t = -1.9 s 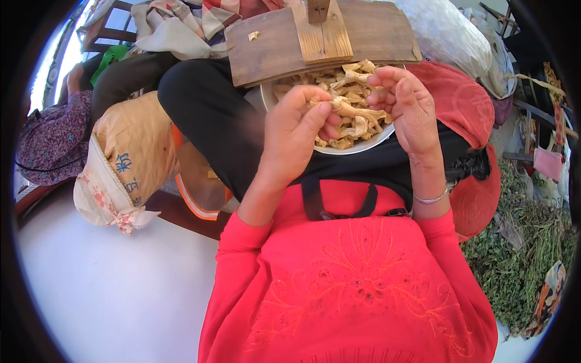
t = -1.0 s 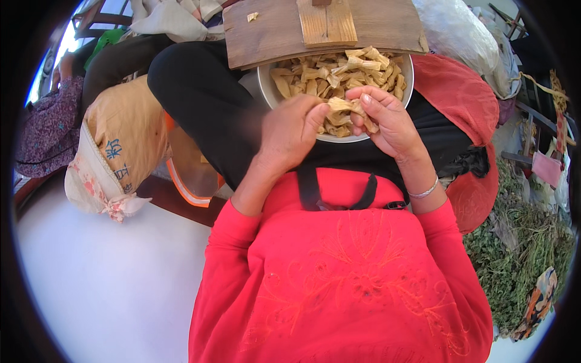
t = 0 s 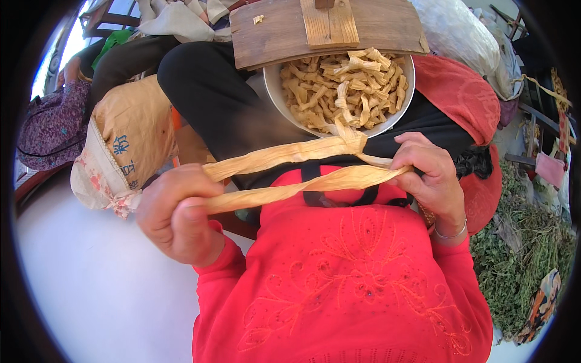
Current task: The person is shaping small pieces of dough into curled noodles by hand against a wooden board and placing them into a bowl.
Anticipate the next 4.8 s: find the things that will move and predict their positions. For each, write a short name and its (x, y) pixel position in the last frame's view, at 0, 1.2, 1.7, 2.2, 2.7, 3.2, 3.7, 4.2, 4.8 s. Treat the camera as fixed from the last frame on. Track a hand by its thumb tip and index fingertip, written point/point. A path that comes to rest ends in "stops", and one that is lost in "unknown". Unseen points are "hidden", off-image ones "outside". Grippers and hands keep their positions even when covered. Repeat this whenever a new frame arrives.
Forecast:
long pale yellow dough strip: (295, 189) (307, 159) (347, 162) (350, 152) (333, 109) (285, 135) (362, 126) (412, 82) (376, 73)
left hand: (199, 213)/(212, 186) (102, 211)/(118, 204) (311, 160)/(291, 111) (348, 110)/(326, 113) (334, 58)/(343, 58) (398, 92)/(394, 66) (383, 87)/(375, 100) (388, 56)/(396, 61) (362, 82)/(363, 74)
right hand: (393, 178)/(396, 171) (505, 105)/(501, 98) (384, 134)/(377, 125) (368, 146)/(370, 139) (364, 115)/(356, 99) (383, 78)/(388, 77) (388, 75)/(393, 79) (396, 75)/(379, 69) (367, 71)/(365, 75)

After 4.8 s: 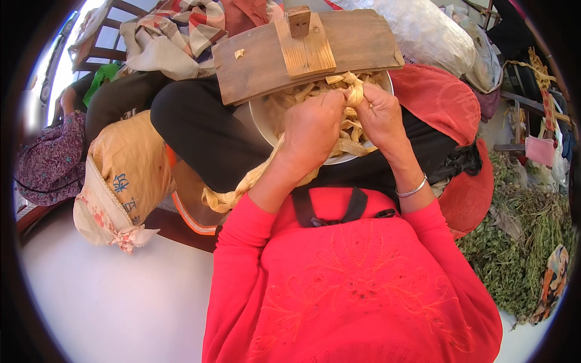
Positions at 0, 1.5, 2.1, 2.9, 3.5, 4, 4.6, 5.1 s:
long pale yellow dough strip: (354, 95) (330, 142) (325, 147) (333, 147) (345, 84) (343, 103) (339, 145) (326, 144)
left hand: (341, 106)/(342, 98) (330, 89)/(325, 89) (288, 50)/(289, 52) (326, 93)/(326, 110) (344, 97)/(349, 95) (345, 112)/(346, 88) (344, 100)/(345, 88) (317, 104)/(314, 95)
right hand: (345, 94)/(344, 98) (343, 79)/(338, 82) (325, 48)/(324, 48) (331, 167)/(319, 169) (350, 77)/(346, 66) (341, 102)/(334, 104) (351, 97)/(348, 94) (371, 57)/(368, 42)

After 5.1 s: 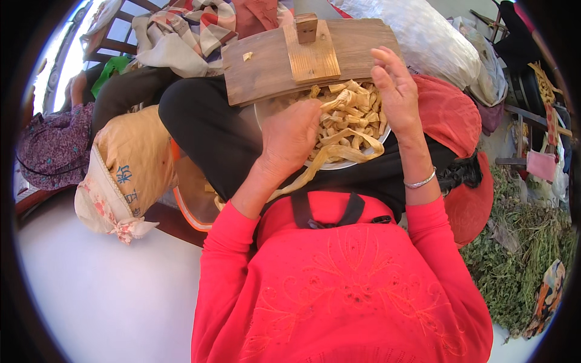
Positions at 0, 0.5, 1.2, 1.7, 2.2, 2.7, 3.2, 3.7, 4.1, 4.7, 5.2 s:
long pale yellow dough strip: (327, 150) (331, 90) (313, 64) (326, 155) (320, 130) (358, 91) (353, 118) (361, 114) (357, 126) (349, 110) (342, 117)
left hand: (320, 110)/(318, 102) (312, 86)/(317, 94) (294, 59)/(293, 62) (277, 76)/(281, 81) (312, 88)/(311, 97) (359, 112)/(362, 100) (340, 120)/(342, 111) (357, 134)/(358, 131) (342, 127)/(349, 115) (339, 108)/(342, 108) (332, 121)/(331, 114)
right hand: (375, 67)/(373, 53) (364, 90)/(375, 103) (349, 72)/(355, 75) (345, 99)/(350, 65) (339, 137)/(354, 146) (358, 89)/(354, 74) (349, 112)/(341, 119) (366, 108)/(358, 100) (352, 121)/(341, 129) (357, 107)/(357, 106) (346, 124)/(352, 129)

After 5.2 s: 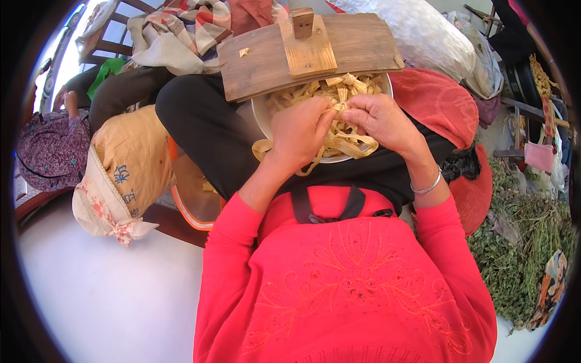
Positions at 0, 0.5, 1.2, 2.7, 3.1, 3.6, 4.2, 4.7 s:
long pale yellow dough strip: (340, 109) (336, 110) (309, 56) (354, 76) (349, 82) (346, 108) (345, 103) (333, 87)
left hand: (331, 113)/(329, 105) (324, 106)/(317, 118) (293, 52)/(295, 56) (353, 95)/(360, 83) (346, 103)/(353, 97) (342, 117)/(343, 97) (333, 120)/(338, 120) (323, 88)/(323, 86)
right hand: (345, 116)/(351, 121) (354, 98)/(351, 77) (331, 50)/(324, 49) (356, 72)/(349, 55) (349, 80)/(346, 67) (345, 109)/(331, 106) (360, 82)/(356, 74) (345, 77)/(341, 78)

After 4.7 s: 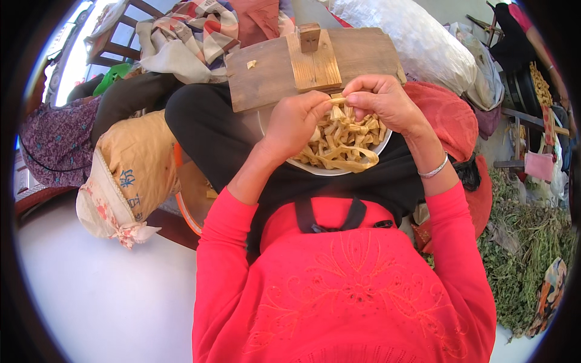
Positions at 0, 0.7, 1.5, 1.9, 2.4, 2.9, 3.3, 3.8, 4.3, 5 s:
long pale yellow dough strip: (337, 103) (292, 72) (354, 128) (353, 95) (349, 123) (349, 106) (347, 125) (339, 108) (318, 71) (316, 106)
left hand: (328, 104)/(327, 101) (287, 66)/(283, 69) (339, 103)/(345, 119) (354, 112)/(353, 113) (338, 129)/(346, 109) (345, 111)/(340, 110) (330, 136)/(338, 152) (324, 125)/(318, 124) (297, 73)/(303, 71) (305, 80)/(307, 80)
right hand: (349, 93)/(345, 94) (337, 69)/(335, 64) (347, 125)/(338, 138) (356, 95)/(349, 82) (346, 118)/(333, 123) (352, 118)/(350, 116) (372, 101)/(365, 98) (369, 77)/(364, 65) (344, 68)/(342, 73) (336, 82)/(338, 70)

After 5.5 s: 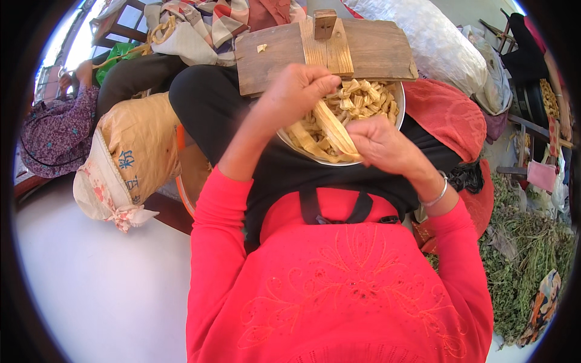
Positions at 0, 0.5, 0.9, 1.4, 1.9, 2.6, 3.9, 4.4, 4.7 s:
long pale yellow dough strip: (333, 127) (362, 86) (362, 109) (362, 96) (346, 110) (355, 104) (331, 89) (370, 138) (366, 83)
left hand: (337, 83)/(335, 95) (364, 101)/(370, 102) (346, 112)/(355, 102) (355, 100)/(353, 98) (329, 124)/(328, 120) (342, 105)/(337, 104) (330, 77)/(334, 83) (353, 90)/(358, 108) (372, 102)/(375, 86)
right hand: (346, 130)/(345, 142) (361, 84)/(358, 70) (357, 108)/(349, 114) (359, 107)/(356, 104) (376, 103)/(385, 82) (369, 105)/(364, 105) (337, 72)/(345, 75) (363, 150)/(348, 150) (362, 87)/(358, 68)

